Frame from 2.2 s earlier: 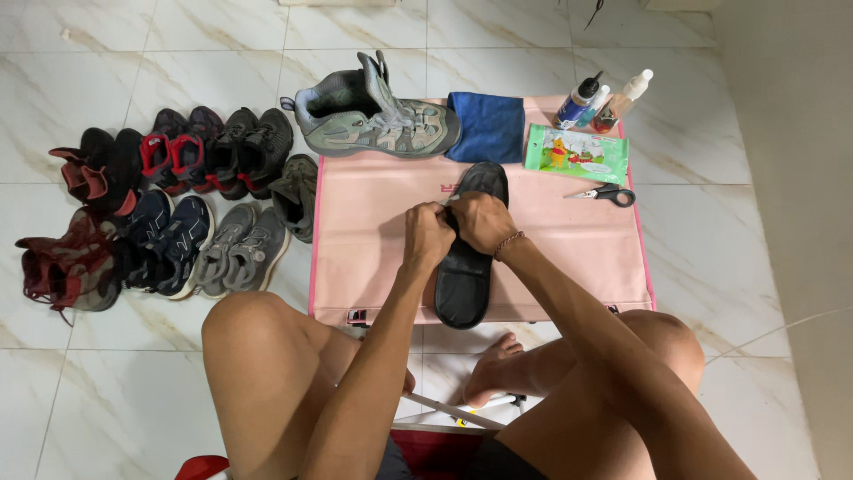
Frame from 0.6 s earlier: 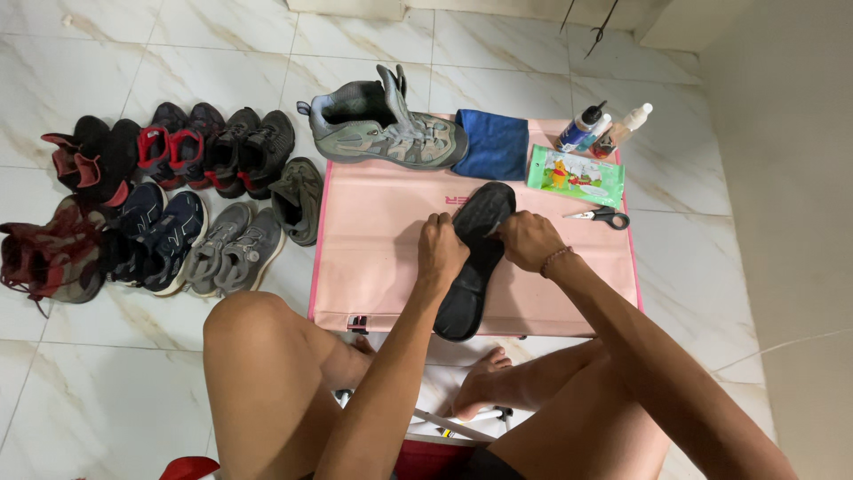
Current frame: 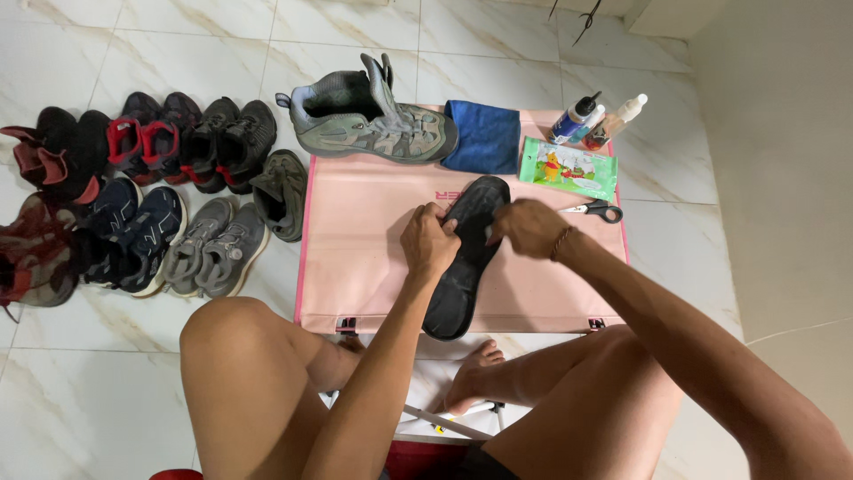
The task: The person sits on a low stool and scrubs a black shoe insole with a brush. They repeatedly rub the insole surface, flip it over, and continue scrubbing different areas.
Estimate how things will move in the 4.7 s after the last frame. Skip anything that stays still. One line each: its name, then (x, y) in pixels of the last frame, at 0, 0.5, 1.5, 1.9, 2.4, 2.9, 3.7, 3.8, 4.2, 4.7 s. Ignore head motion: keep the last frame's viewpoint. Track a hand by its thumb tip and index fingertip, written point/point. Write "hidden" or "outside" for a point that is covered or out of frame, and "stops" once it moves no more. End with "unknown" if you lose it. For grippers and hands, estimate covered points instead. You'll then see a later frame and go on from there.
black shoe insole: (467, 257) (469, 258) (470, 260) (469, 261) (469, 254) (467, 239) (461, 231) stops
piece of reddish sandpaper: (492, 233) (489, 240) (490, 245) (488, 256) (480, 261) (483, 240) (477, 240) (452, 244) (458, 248) (459, 250)
left hand: (452, 222)/(442, 218) (453, 221)/(445, 218) (457, 223)/(450, 219) (459, 226)/(451, 221) (469, 219)/(467, 215) (465, 276)/(463, 252) (437, 259)/(439, 259) (433, 263)/(438, 259) (439, 259)/(437, 263) (441, 261)/(438, 262)
right hand: (502, 232)/(492, 244) (500, 235)/(501, 244) (504, 239)/(504, 247) (498, 249)/(500, 258) (484, 257)/(489, 265) (487, 245)/(495, 250) (483, 244)/(486, 243) (456, 249)/(462, 252) (466, 258)/(466, 260) (469, 259)/(463, 260)

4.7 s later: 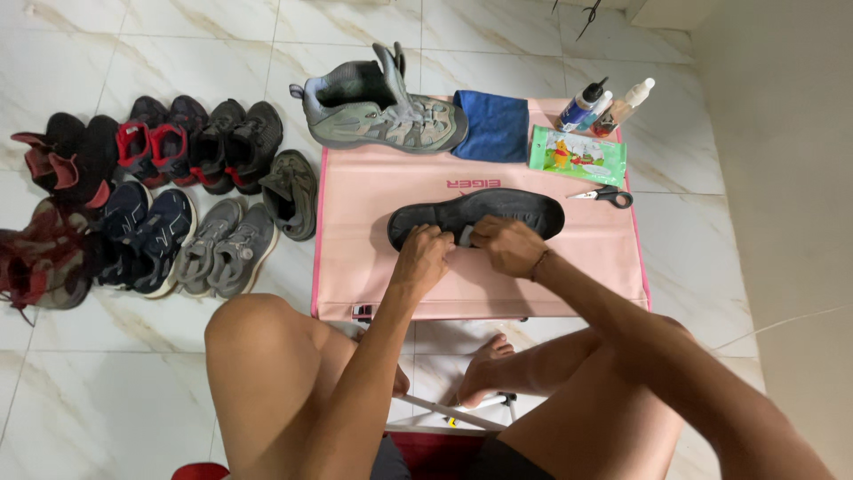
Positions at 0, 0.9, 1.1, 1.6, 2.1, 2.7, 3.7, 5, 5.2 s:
piece of reddish sandpaper: (469, 236) (472, 240) (509, 240) (520, 236) (523, 237) (478, 234) (528, 213) (456, 209) (452, 208)
right hand: (480, 245)/(474, 246) (486, 246)/(483, 250) (528, 240)/(523, 248) (541, 239)/(532, 242) (544, 236)/(531, 246) (487, 238)/(490, 242) (527, 203)/(523, 201) (471, 222)/(459, 215) (469, 216)/(455, 208)

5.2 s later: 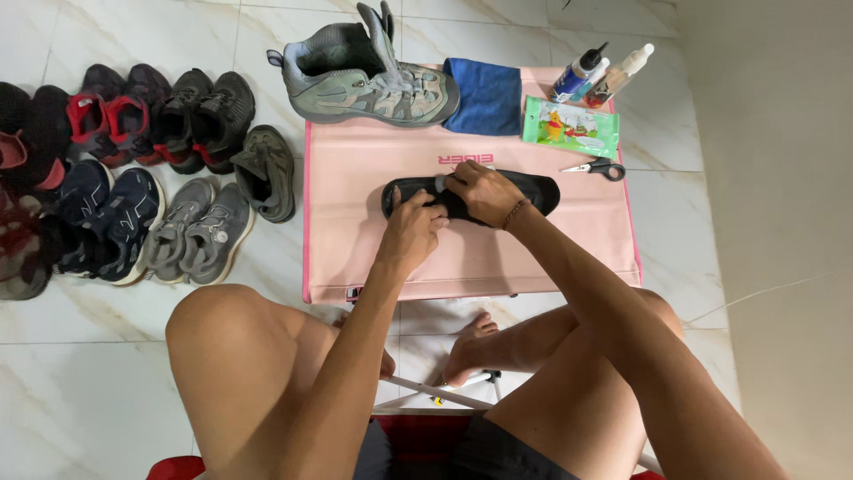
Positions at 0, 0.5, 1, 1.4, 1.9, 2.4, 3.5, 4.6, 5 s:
piece of reddish sandpaper: (443, 183) (474, 176) (459, 180) (444, 185) (453, 172) (438, 179) (424, 181) (462, 168) (449, 179)
right hand: (461, 191)/(446, 183) (493, 182)/(475, 172) (473, 185)/(458, 178) (461, 192)/(447, 183) (471, 178)/(455, 170) (456, 187)/(438, 179) (444, 189)/(429, 184) (472, 171)/(465, 175) (463, 180)/(453, 182)

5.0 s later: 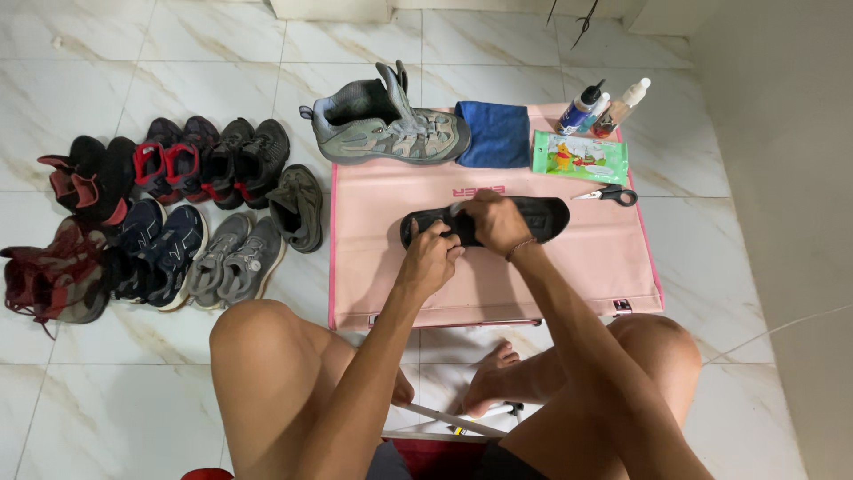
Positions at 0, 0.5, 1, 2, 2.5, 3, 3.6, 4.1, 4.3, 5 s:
black shoe insole: (485, 224) (480, 224) (480, 224) (484, 221) (491, 223) (482, 223) (483, 225) (502, 230) stops
piece of reddish sandpaper: (457, 209) (464, 206) (472, 203) (472, 202) (555, 202) (557, 188) (499, 201) (443, 221) (444, 222) (461, 215)
left hand: (462, 251)/(461, 244) (458, 251)/(455, 247) (460, 252)/(459, 247) (466, 250)/(464, 246) (471, 248)/(469, 243) (468, 247)/(468, 238) (409, 216)/(407, 212) (427, 225)/(430, 224) (427, 230)/(430, 231) (431, 220)/(432, 224)
right hand: (471, 210)/(461, 213) (478, 206)/(468, 206) (484, 201)/(475, 203) (488, 213)/(474, 203) (567, 211)/(563, 204) (558, 196)/(553, 183) (511, 211)/(503, 202) (459, 223)/(448, 222) (459, 226)/(448, 223) (475, 216)/(473, 220)

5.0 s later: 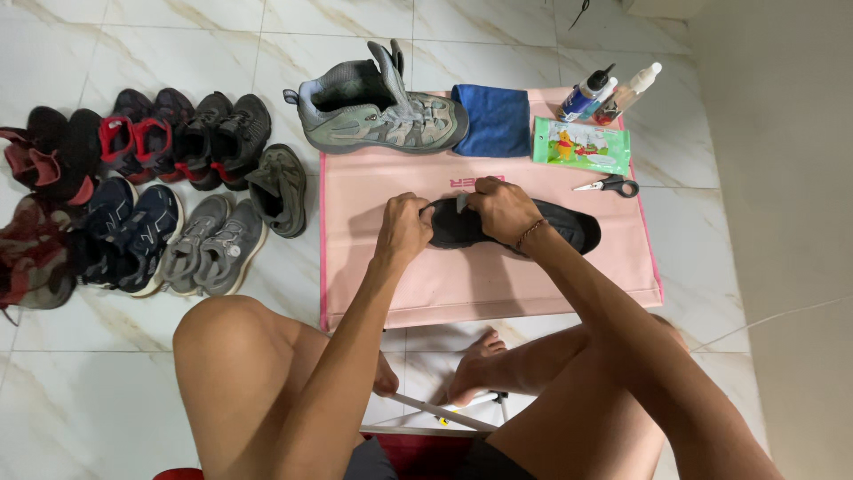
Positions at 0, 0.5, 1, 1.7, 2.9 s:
black shoe insole: (510, 225) (493, 245) (468, 270) (477, 274) (471, 278)
left hand: (431, 208)/(432, 212) (434, 199)/(432, 204) (430, 190)/(434, 181) (473, 219)/(443, 198) (467, 235)/(447, 208)
right hand: (477, 205)/(475, 209) (477, 209)/(477, 211) (473, 216)/(469, 214) (478, 197)/(477, 199) (456, 222)/(453, 225)

